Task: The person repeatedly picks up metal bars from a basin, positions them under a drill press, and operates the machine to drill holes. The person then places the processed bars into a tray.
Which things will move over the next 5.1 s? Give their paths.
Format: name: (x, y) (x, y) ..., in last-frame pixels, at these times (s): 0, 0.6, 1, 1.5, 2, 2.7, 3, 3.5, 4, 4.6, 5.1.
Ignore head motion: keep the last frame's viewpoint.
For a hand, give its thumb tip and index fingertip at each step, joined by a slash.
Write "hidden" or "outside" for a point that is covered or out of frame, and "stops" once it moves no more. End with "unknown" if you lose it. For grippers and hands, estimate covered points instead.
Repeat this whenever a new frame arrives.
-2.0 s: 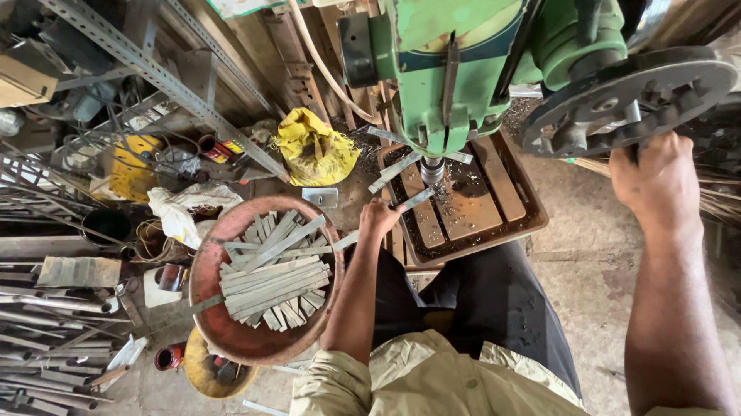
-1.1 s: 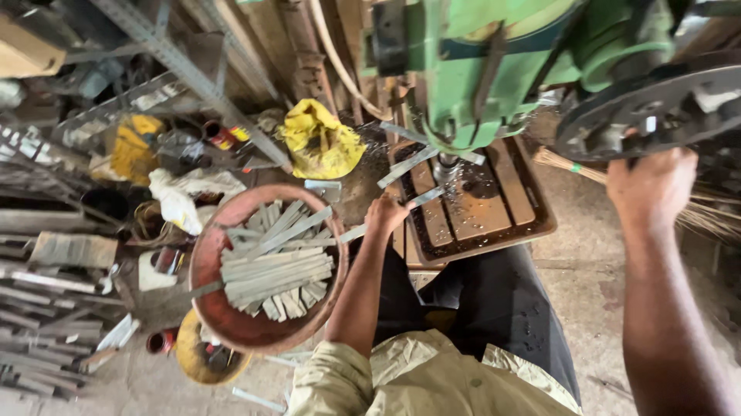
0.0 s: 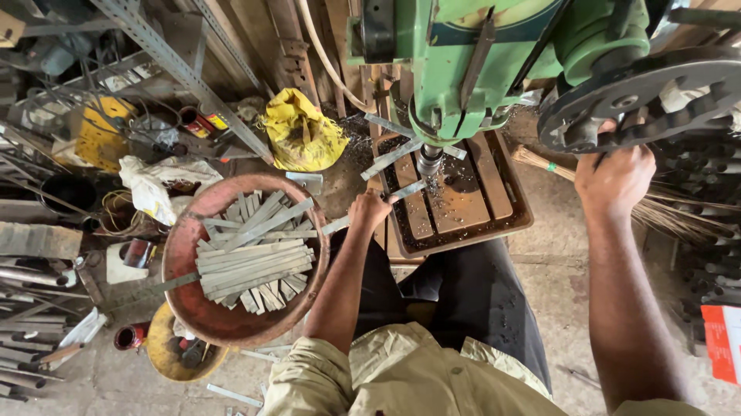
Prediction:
black drill press handwheel: (646, 99) (639, 99) (638, 97) (639, 98) (631, 102) (634, 95) (628, 100) (643, 106) stops
flat grey metal bar: (373, 207) (373, 205) (374, 205) (375, 204) (376, 207) (334, 196) (370, 205) (371, 195) stops
left hand: (394, 199)/(376, 204) (392, 196)/(373, 201) (389, 195)/(375, 200) (388, 200)/(376, 200) (392, 198)/(377, 204) (335, 195)/(319, 191) (369, 204)/(355, 204) (367, 200)/(357, 194) (364, 203)/(365, 197) (362, 206)/(362, 199) (368, 202)/(362, 197)
right hand: (601, 136)/(609, 142) (603, 126)/(609, 124) (607, 120)/(608, 126) (611, 118)/(613, 117) (609, 128)/(603, 126) (644, 140)/(657, 147) (643, 145)/(649, 158) (648, 158)/(653, 155) (628, 123)/(622, 137) (616, 120)/(612, 129) (615, 118)/(612, 129)

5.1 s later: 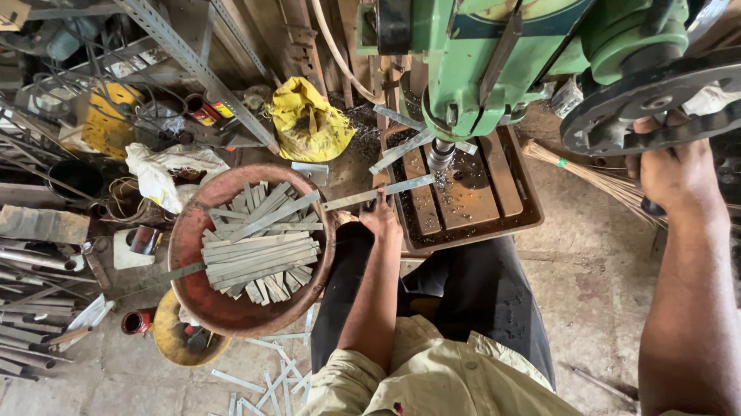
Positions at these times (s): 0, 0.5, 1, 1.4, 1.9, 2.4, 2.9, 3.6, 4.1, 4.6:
black drill press handwheel: (669, 102) (671, 109) (644, 114) (640, 110) (637, 109) (637, 109) (627, 110) (632, 109) (639, 108) (646, 110)
left hand: (376, 196)/(369, 192) (363, 200)/(367, 190) (390, 199)/(374, 192) (393, 201)/(386, 186) (398, 192)/(387, 190) (401, 193)/(386, 191) (399, 189)/(383, 184) (390, 193)/(380, 195) (396, 187)/(374, 188) (396, 191)/(381, 191)
right hand: (639, 117)/(635, 129) (639, 130)/(638, 131) (624, 138)/(639, 116) (634, 132)/(639, 111) (629, 127)/(642, 104) (624, 128)/(635, 110) (625, 118)/(646, 97) (626, 120)/(630, 104) (625, 118)/(631, 96) (607, 137)/(609, 128)

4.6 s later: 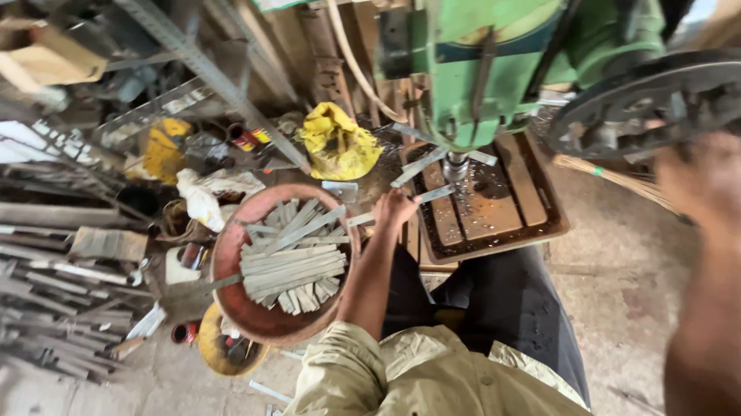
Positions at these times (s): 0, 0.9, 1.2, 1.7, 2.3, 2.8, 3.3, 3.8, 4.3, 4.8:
black drill press handwheel: (654, 106) (677, 106) (684, 106) (676, 103) (675, 105) (682, 103) (676, 104) (685, 119) (662, 119) (659, 114)
flat grey metal bar: (306, 230) (314, 221) (322, 221) (397, 218) (403, 213) stops
left hand: (419, 199)/(404, 199) (313, 241)/(306, 229) (332, 224)/(325, 220) (416, 206)/(400, 207) (430, 204)/(406, 214) (430, 200)/(406, 199) (430, 201)/(404, 205) (433, 205)/(407, 213) stops

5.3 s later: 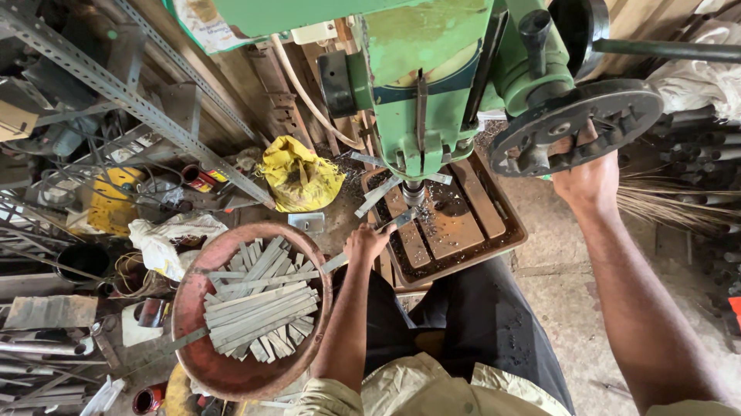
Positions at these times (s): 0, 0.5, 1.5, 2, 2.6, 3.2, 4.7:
black drill press handwheel: (575, 128) (572, 127) (566, 116) (581, 112) (578, 127) (584, 129) (588, 132)
flat grey metal bar: (369, 242) (367, 240) (364, 240) (319, 224) (367, 233) stops
left hand: (394, 226)/(370, 240) (389, 224)/(370, 238) (389, 224)/(369, 240) (319, 228)/(303, 226) (368, 235)/(360, 232) (356, 237)/(354, 234) (356, 233)/(339, 236)
right hand: (558, 129)/(567, 117) (557, 128)/(566, 116) (602, 159)/(597, 143) (613, 157)/(610, 143) (597, 158)/(596, 142) (581, 155)/(585, 151) (566, 138)/(574, 129)

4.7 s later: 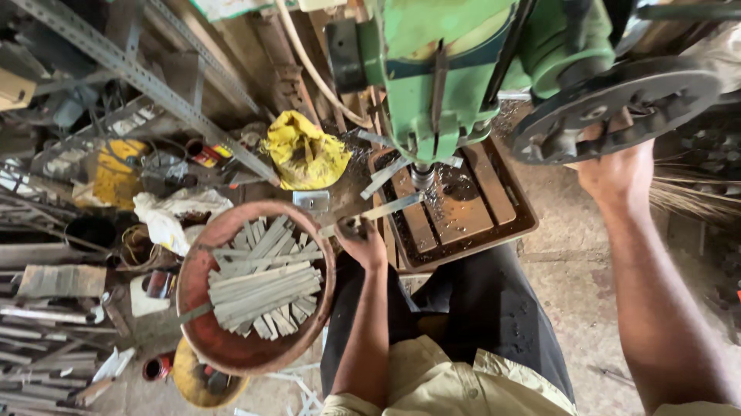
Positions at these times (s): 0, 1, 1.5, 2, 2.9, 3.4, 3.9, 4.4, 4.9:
flat grey metal bar: (372, 215) (370, 216) (371, 215) (370, 215) (356, 237) hidden hidden hidden hidden
flat grey metal bar: (272, 261) (272, 261) (272, 261) (272, 261) (272, 261) (272, 261) (271, 268) (356, 231) (377, 225)
left hand: (362, 216)/(345, 218) (388, 211)/(371, 205) (385, 206)/(373, 211) (381, 210)/(369, 214) (361, 231)/(353, 232) (269, 319)/(266, 313) (288, 262)/(287, 250) (361, 227)/(361, 217) (390, 220)/(376, 221)

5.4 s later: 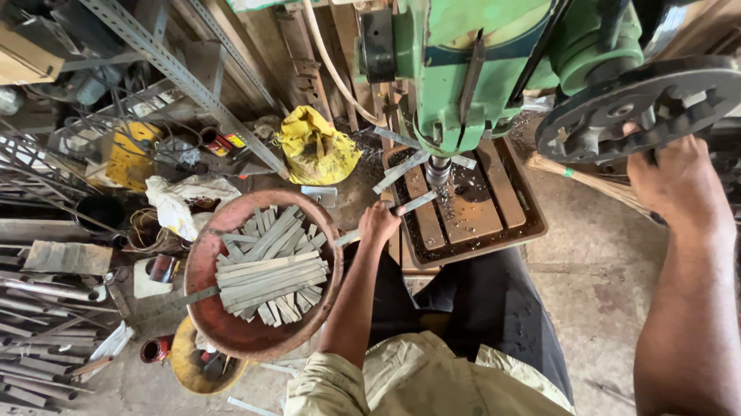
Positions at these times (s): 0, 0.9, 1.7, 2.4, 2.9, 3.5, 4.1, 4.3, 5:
black drill press handwheel: (641, 110) (643, 110) (644, 109) (641, 109) (644, 108) (645, 103) (630, 99) stops
flat grey metal bar: (386, 217) (383, 217) (381, 216) (383, 213) (385, 214) (387, 214) (380, 214) (349, 194) (269, 239)
left hand: (396, 212)/(386, 217) (393, 213)/(384, 214) (395, 212)/(388, 213) (394, 211)/(383, 211) (404, 202)/(383, 208) (399, 205)/(384, 204) (392, 205)/(382, 211) (352, 202)/(349, 196) (286, 238)/(281, 232)
right hand: (632, 138)/(637, 131) (614, 134)/(616, 131) (612, 136)/(619, 115) (605, 125)/(612, 111) (609, 126)/(615, 108) (607, 122)/(615, 107) (626, 146)/(627, 143) (644, 146)/(661, 139) (638, 145)/(645, 142)

